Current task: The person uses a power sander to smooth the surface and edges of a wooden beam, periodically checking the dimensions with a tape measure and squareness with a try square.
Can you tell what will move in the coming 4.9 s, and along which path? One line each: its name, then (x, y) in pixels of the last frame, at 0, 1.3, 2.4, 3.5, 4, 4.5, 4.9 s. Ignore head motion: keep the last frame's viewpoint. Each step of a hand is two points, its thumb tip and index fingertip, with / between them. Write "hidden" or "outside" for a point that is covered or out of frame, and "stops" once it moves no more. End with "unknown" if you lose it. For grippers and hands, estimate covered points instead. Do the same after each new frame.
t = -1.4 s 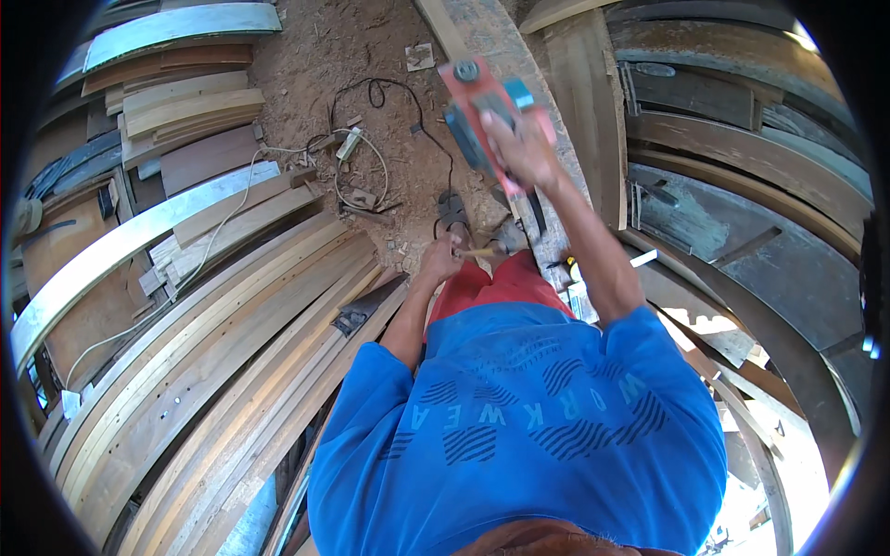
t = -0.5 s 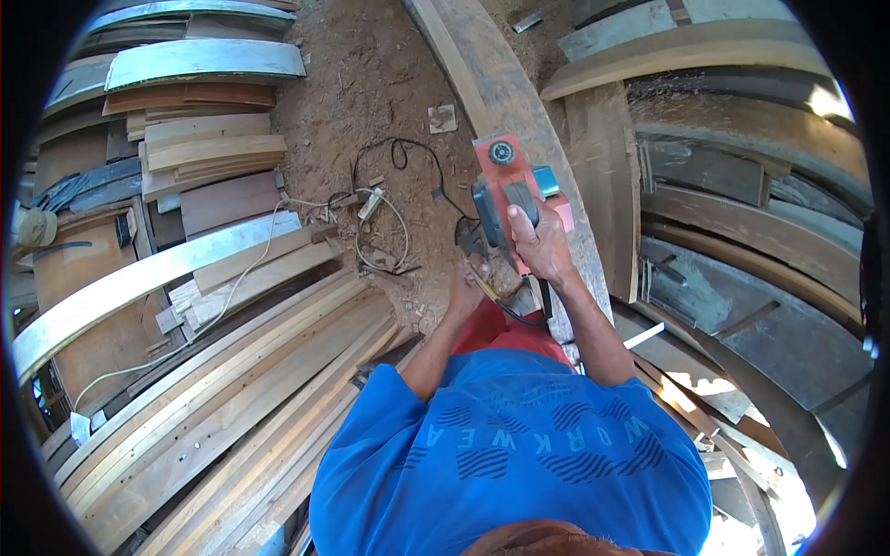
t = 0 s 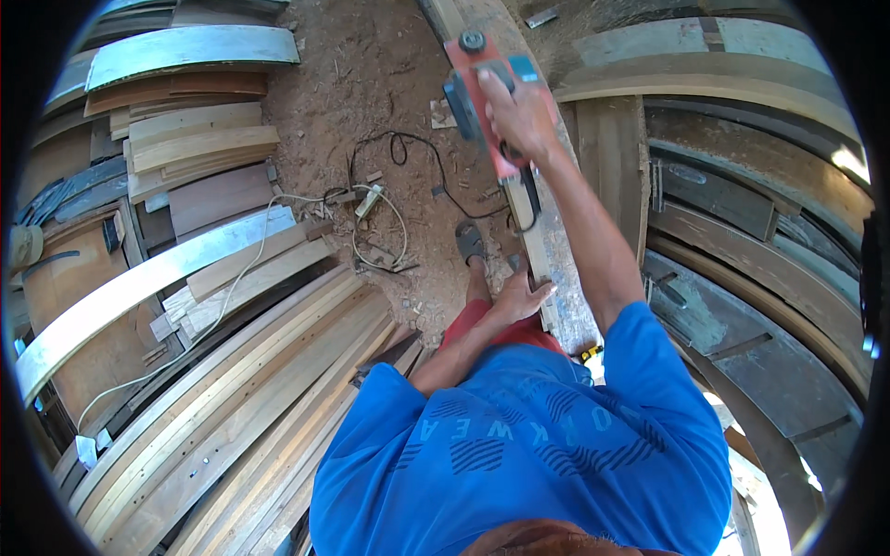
red and teal electric planer: (489, 100) (558, 336) (458, 17) (526, 182) (467, 41) outside outside
black power cord with yellow tape: (466, 213) (466, 213) (466, 213) (455, 201) (365, 176) (361, 124) (359, 137)
left hand: (554, 286)/(530, 257) (513, 299)/(535, 302) (532, 199)/(510, 175) (420, 172)/(446, 177) (320, 141)/(336, 133) (318, 105)/(332, 100) (318, 125)/(332, 122)
right hand: (482, 75)/(492, 108) (564, 360)/(561, 340) outside/(465, 21) (533, 201)/(535, 220) (474, 37)/(482, 64) outside outside

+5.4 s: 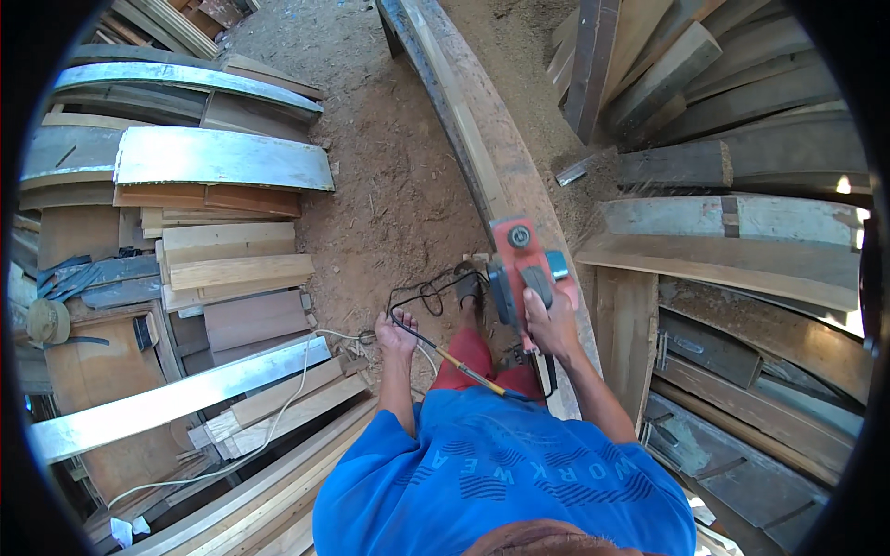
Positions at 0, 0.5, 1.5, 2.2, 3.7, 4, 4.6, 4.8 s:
red and teal electric planer: (527, 275) (454, 89) (463, 102) (416, 20) (445, 88) (487, 112) (612, 387) (604, 429)
black power cord with yellow tape: (410, 331) (416, 293) (433, 284) stops
long wooden beam: (491, 188) (491, 188) (491, 188) (491, 188) (491, 188) (491, 188) (520, 285) (528, 311)
left hand: (379, 311)/(394, 313) (380, 267)/(389, 268) (468, 153)/(468, 152) (458, 144)/(449, 142) (413, 287)/(415, 297) (424, 268)/(422, 267) (532, 311)/(518, 287) (535, 343)/(526, 318)
right hand: (526, 290)/(529, 304) (448, 74)/(458, 96) (465, 107)/(472, 128) outside/(418, 16) (440, 66)/(448, 91) (496, 91)/(489, 111) (618, 379)/(609, 385) (616, 422)/(603, 427)

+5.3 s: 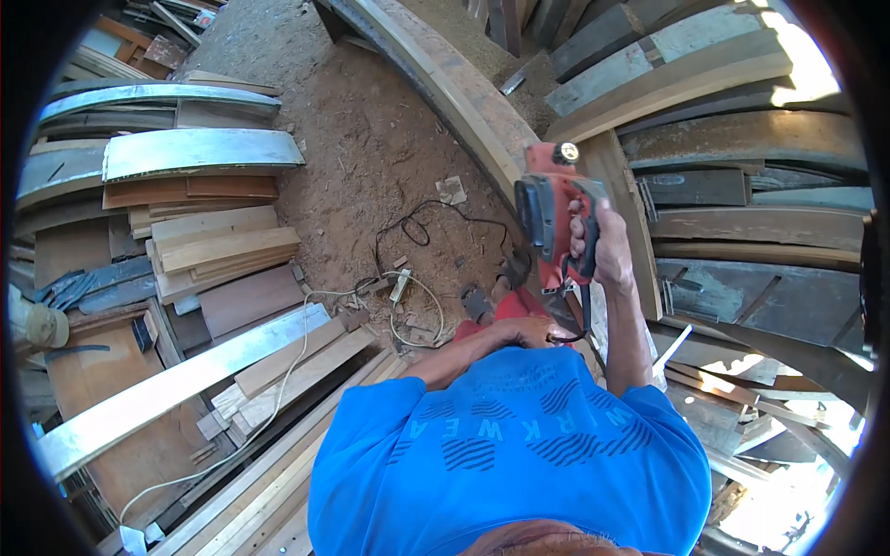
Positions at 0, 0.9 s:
red and teal electric planer: (556, 208) (496, 135)
black power cord with yellow tape: (438, 208) (465, 321)
long wooden beam: (480, 139) (448, 84)
left hand: (551, 345)/(566, 335) (459, 311)/(459, 307)
right hand: (600, 199)/(574, 211) (496, 133)/(506, 151)

